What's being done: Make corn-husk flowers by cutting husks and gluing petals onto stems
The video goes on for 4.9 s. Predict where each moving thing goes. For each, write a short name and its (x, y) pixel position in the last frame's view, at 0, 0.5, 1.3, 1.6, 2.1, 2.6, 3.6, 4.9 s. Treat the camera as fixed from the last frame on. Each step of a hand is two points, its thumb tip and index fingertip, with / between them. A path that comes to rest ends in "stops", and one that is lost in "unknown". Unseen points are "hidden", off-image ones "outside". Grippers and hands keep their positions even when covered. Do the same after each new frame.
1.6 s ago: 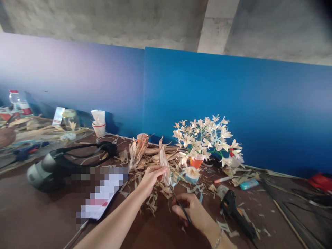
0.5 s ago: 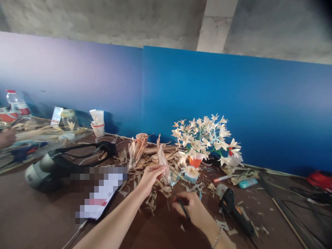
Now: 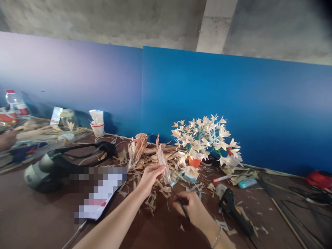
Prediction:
black-handled scissors: (179, 202) (179, 201) (181, 200) (180, 198) (181, 199) (181, 198) (180, 195) (181, 198)
left hand: (167, 166)/(165, 174) (166, 166)/(165, 173) (167, 167)/(167, 172) (167, 167)/(166, 171) (168, 169)/(167, 171) (170, 171)/(170, 173) (167, 167)/(167, 169) (170, 173)/(171, 177)
right hand: (175, 205)/(174, 208) (175, 204)/(174, 207) (174, 201)/(174, 203) (173, 200)/(174, 203) (173, 199)/(174, 201) (175, 197)/(175, 201) (178, 202)/(178, 205) (177, 205)/(178, 208)

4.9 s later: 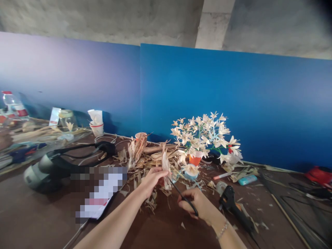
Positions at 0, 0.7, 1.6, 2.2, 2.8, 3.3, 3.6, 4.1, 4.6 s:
black-handled scissors: (182, 196) (182, 193) (175, 192) (175, 193) (177, 194) (179, 193) stops
pale dried corn husk piece: (166, 165) (158, 160) (157, 175) (157, 175) (160, 167) (164, 168) (165, 168) stops
left hand: (170, 172)/(171, 175) (166, 164)/(165, 165) (171, 172)/(170, 173) (170, 172)/(169, 174) (169, 171)/(166, 174) (173, 174)/(170, 173) (171, 171)/(169, 173) stops
right hand: (178, 203)/(179, 206) (178, 200)/(179, 200) (168, 194)/(170, 198) (167, 193)/(171, 199) (169, 193)/(171, 198) (170, 191)/(173, 197) (171, 190)/(174, 197) (171, 192)/(174, 197) (171, 195)/(175, 198)

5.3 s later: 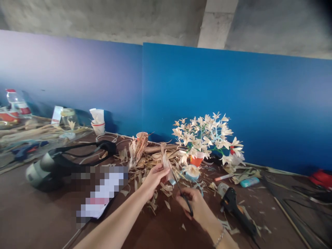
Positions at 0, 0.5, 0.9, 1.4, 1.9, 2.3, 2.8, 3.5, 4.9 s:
right hand: (174, 196)/(178, 201) (175, 200)/(179, 202) (176, 201)/(178, 203) (176, 204)/(177, 205) (175, 203)/(177, 205) (176, 201)/(179, 205) (177, 200)/(179, 204) (176, 201)/(179, 203) (176, 198)/(179, 201)

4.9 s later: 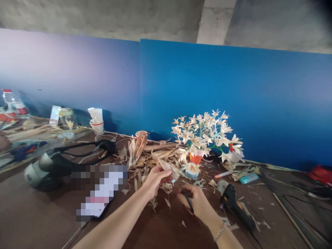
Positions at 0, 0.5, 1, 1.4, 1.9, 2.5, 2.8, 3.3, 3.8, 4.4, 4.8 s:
pale dried corn husk piece: (167, 167) (166, 166) (163, 161) (164, 161) (168, 164) (170, 169) (161, 160) (166, 163) stops
left hand: (173, 171)/(171, 171) (171, 170)/(170, 170) (168, 166)/(168, 166) (168, 168)/(168, 167) (171, 173)/(171, 172) (173, 174)/(173, 176) (166, 162)/(166, 164) (172, 168)/(173, 170) (173, 168)/(172, 170) (172, 168)/(171, 171) (170, 166)/(170, 169)

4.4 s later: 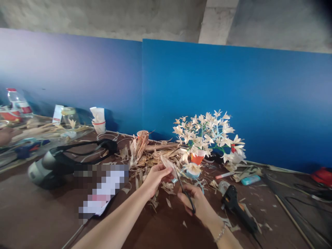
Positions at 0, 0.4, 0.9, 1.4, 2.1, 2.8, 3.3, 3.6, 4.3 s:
black-handled scissors: (184, 191) (184, 191) (184, 191) (183, 193) (182, 199) (182, 201) (182, 199) (182, 198) (183, 196)
left hand: (173, 168)/(173, 171) (171, 166)/(171, 169) (171, 165)/(171, 169) (170, 166)/(171, 169) (170, 171)/(168, 175) (168, 166)/(167, 167) (168, 166)/(167, 166) stops
right hand: (177, 193)/(180, 198) (177, 193)/(181, 197) (177, 193)/(180, 199) (175, 197)/(180, 201) (176, 205)/(180, 207) (178, 207)/(178, 207) (178, 205)/(179, 208) (177, 205)/(181, 207) (177, 201)/(180, 204)

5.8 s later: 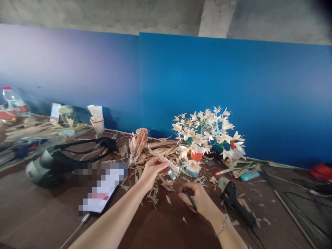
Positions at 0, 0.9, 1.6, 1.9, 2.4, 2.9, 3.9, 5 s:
left hand: (169, 163)/(168, 164) (175, 171)/(174, 170) (173, 169)/(171, 168) (173, 172)/(173, 171) (173, 172)/(173, 170) (174, 171)/(173, 169) (171, 166)/(171, 166) (168, 162)/(168, 163)
right hand: (177, 195)/(180, 197) (176, 193)/(179, 192) (177, 193)/(179, 192) (177, 194)/(179, 194) (178, 194)/(180, 195) (178, 191)/(181, 195) (177, 190)/(180, 193) (181, 190)/(181, 183)

